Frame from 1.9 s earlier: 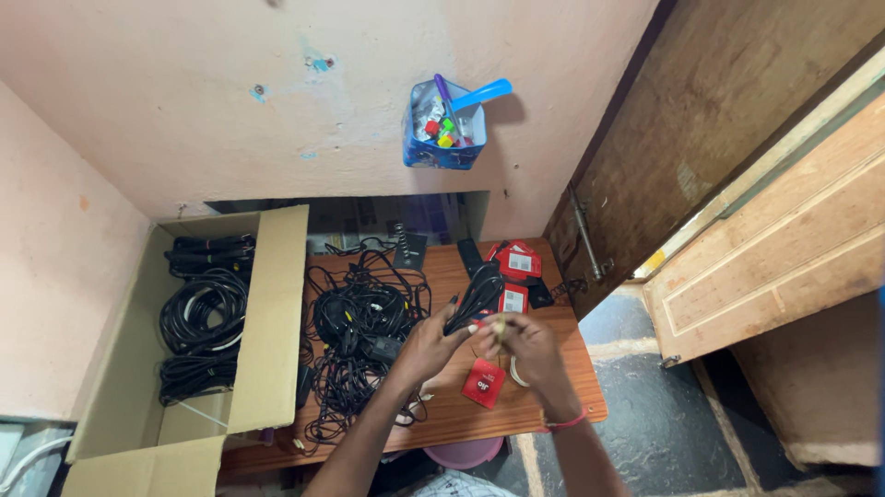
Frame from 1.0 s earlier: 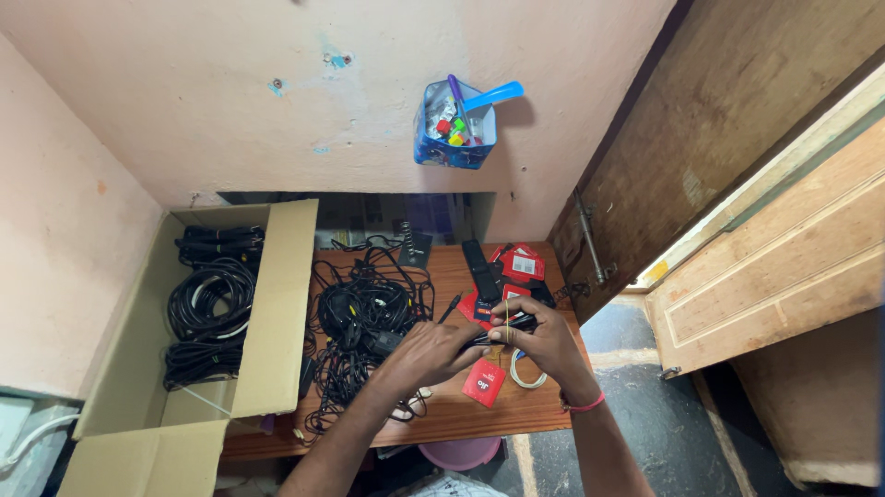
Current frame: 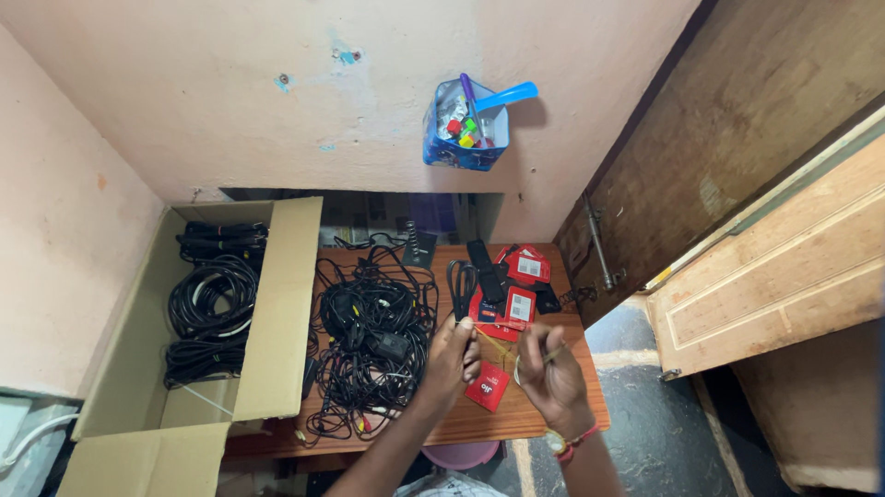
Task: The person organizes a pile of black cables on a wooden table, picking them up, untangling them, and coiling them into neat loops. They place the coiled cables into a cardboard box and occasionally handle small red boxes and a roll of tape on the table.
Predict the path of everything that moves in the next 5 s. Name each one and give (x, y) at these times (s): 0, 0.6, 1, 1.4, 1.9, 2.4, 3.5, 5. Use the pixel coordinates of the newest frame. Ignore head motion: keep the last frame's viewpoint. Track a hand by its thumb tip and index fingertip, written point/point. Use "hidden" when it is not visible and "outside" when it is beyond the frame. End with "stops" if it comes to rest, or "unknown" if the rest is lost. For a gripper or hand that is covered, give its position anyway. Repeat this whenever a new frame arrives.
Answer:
folded black cable bundle: (460, 306) (482, 331) (447, 324) (339, 287) (193, 319) (204, 333) (215, 342) (215, 342)
yellow rubber band: (495, 344) (469, 331) (438, 328) (340, 294) (209, 320) hidden hidden hidden
left hand: (467, 318)/(471, 334) (453, 335)/(457, 325) (445, 335)/(440, 317) (341, 302)/(337, 292) (216, 322)/(216, 311) (198, 331)/(203, 323) (192, 316)/(195, 310) (423, 349)/(425, 330)
right hand: (558, 332)/(532, 331) (475, 348)/(480, 314) (453, 330)/(453, 314) (365, 282)/(362, 249) (204, 326)/(196, 302) (214, 320)/(209, 321) (244, 256)/(231, 258) (452, 337)/(446, 336)

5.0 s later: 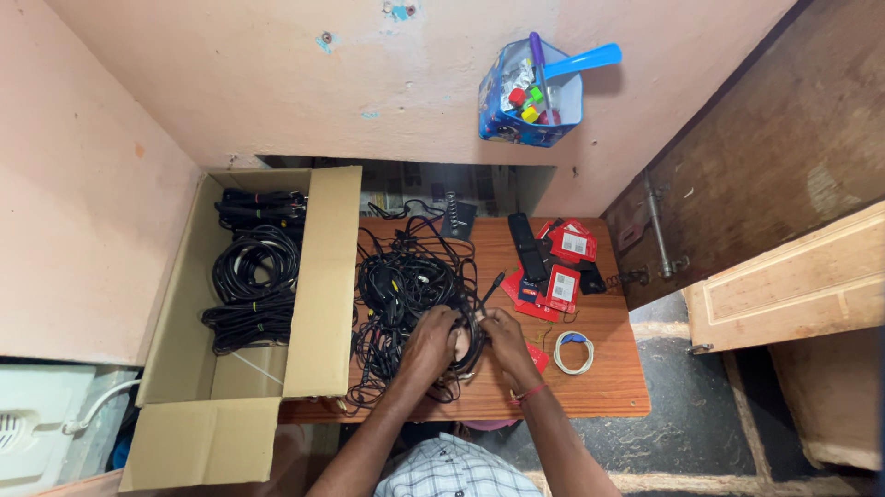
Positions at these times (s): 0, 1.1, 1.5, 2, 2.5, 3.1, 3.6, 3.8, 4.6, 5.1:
round coil of black cable: (463, 340) (510, 310) (543, 284) (535, 276) (511, 279) (496, 271) (511, 277) (511, 276) (507, 287) (503, 288)
left hand: (454, 332)/(457, 313) (481, 329)/(476, 311) (453, 321)/(456, 325) (460, 300)/(455, 284) (481, 310)/(493, 292) (481, 290)/(488, 272) (480, 282)/(489, 281) (485, 282)/(494, 286) (474, 286)/(482, 294) (466, 284)/(477, 286)
right hand: (482, 318)/(476, 317) (557, 289)/(546, 290) (592, 272)/(582, 266) (603, 265)/(587, 281) (563, 264)/(534, 262) (551, 255)/(523, 253) (565, 302)/(551, 298) (546, 335)/(541, 334) (543, 300)/(527, 294) (553, 302)/(530, 302)

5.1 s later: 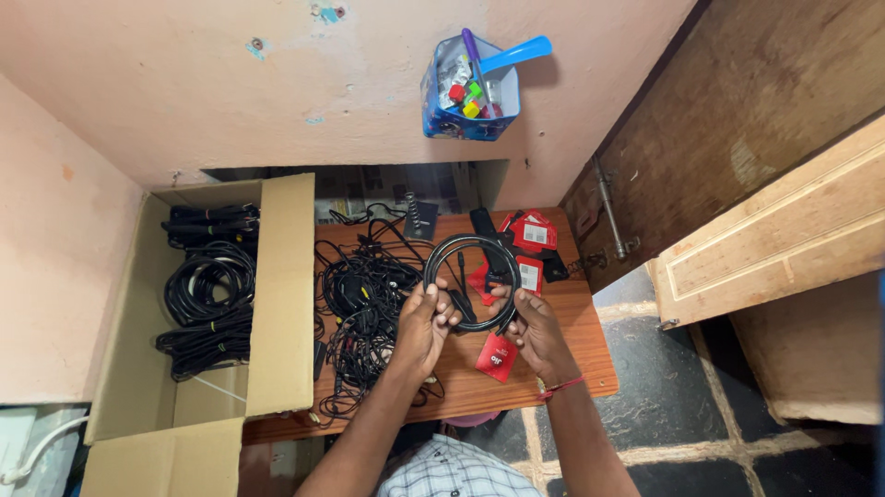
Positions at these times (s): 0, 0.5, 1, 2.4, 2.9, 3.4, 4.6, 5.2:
round coil of black cable: (470, 282) (474, 278) (473, 280) (425, 261) (439, 259) (438, 255) (393, 253) (359, 253)
left hand: (432, 282)/(443, 283) (495, 330)/(485, 321) (493, 331)/(476, 330) (446, 301)/(438, 306) (444, 310)/(436, 312) (440, 314)/(438, 317) (413, 316)/(403, 302) (328, 295)/(287, 270)
right hand: (520, 290)/(498, 293) (520, 284)/(501, 292) (510, 283)/(500, 282) (494, 292)/(498, 262) (478, 299)/(474, 297) (481, 275)/(465, 273) (434, 258)/(414, 281) (411, 232)/(387, 259)

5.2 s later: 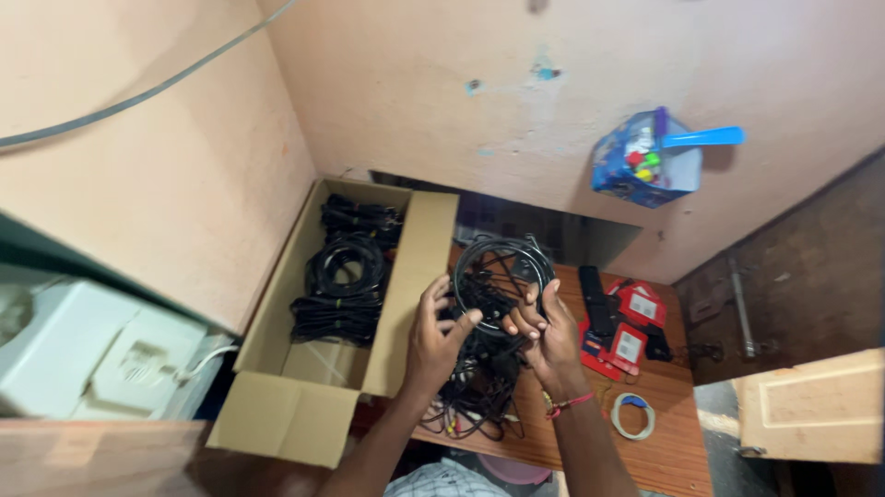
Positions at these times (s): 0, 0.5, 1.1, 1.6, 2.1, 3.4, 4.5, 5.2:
round coil of black cable: (502, 283) (365, 248) (340, 243) (344, 245) (342, 261) stops
flat black cable: hidden hidden hidden hidden hidden (557, 342) (653, 335) (661, 307)
left hand: (476, 311)/(443, 278) (347, 276)/(349, 268) (328, 266)/(318, 270) (325, 265)/(316, 267) (325, 262)/(313, 249) (526, 370)/(525, 361) (563, 339)/(567, 328) (688, 278)/(707, 277)
right hand: (562, 281)/(534, 297) (386, 230)/(389, 212) (358, 224)/(357, 212) (355, 218)/(356, 212) (422, 204)/(418, 202) (557, 338)/(560, 337) (727, 353)/(743, 350) (652, 350)/(641, 328)

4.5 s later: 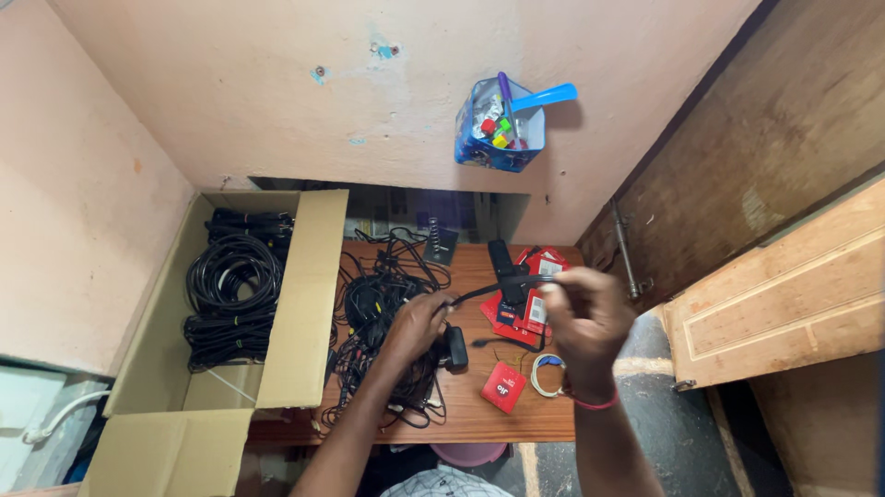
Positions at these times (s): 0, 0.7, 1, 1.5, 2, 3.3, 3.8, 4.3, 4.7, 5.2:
flat black cable: (512, 283) (501, 255) (561, 263) (557, 254) (580, 234) (455, 276) (438, 264) (406, 242) (323, 214) (406, 239)
left hand: (448, 307)/(451, 295) (489, 221)/(504, 216) (588, 229)/(607, 207) (516, 296)/(527, 249) (464, 274)/(470, 280) (420, 230)/(449, 230) (406, 210)/(441, 204) (398, 226)/(427, 221) (280, 167)/(319, 180) (419, 270)/(411, 247)
right hand: (556, 283)/(566, 278) (519, 297)/(509, 279) (482, 291)/(479, 279) (612, 225)/(587, 216) (634, 233)/(617, 212) (508, 304)/(490, 277) (463, 301)/(442, 295) (429, 283)/(418, 273) (438, 296)/(431, 289) (426, 213)/(418, 198)

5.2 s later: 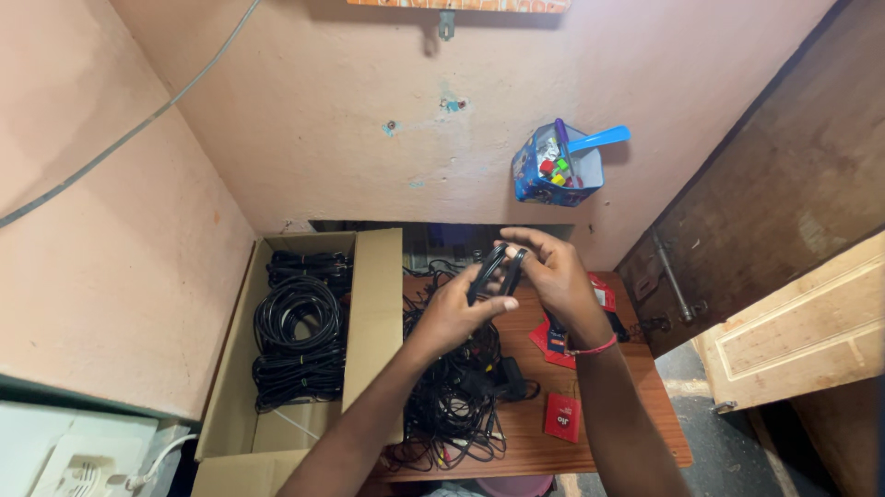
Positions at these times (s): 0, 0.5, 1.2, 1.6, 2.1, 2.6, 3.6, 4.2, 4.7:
flat black cable: (495, 273) (491, 258) (493, 262) (534, 263) (501, 249) (464, 247) (520, 281) (530, 298) (557, 348)
left hand: (514, 303)/(498, 280) (502, 271)/(501, 291) (497, 274)/(497, 274) (541, 279)/(543, 271) (517, 252)/(521, 270) (483, 252)/(477, 270) (506, 300)/(507, 298) (528, 314)/(522, 317) (565, 367)/(558, 365)
right hand: (515, 248)/(503, 233) (524, 262)/(517, 231) (572, 278)/(556, 269) (563, 236)/(550, 232) (550, 267)/(533, 250) (524, 308)/(516, 308) (509, 268)/(522, 227) (534, 265)/(529, 268) (635, 282)/(611, 319)

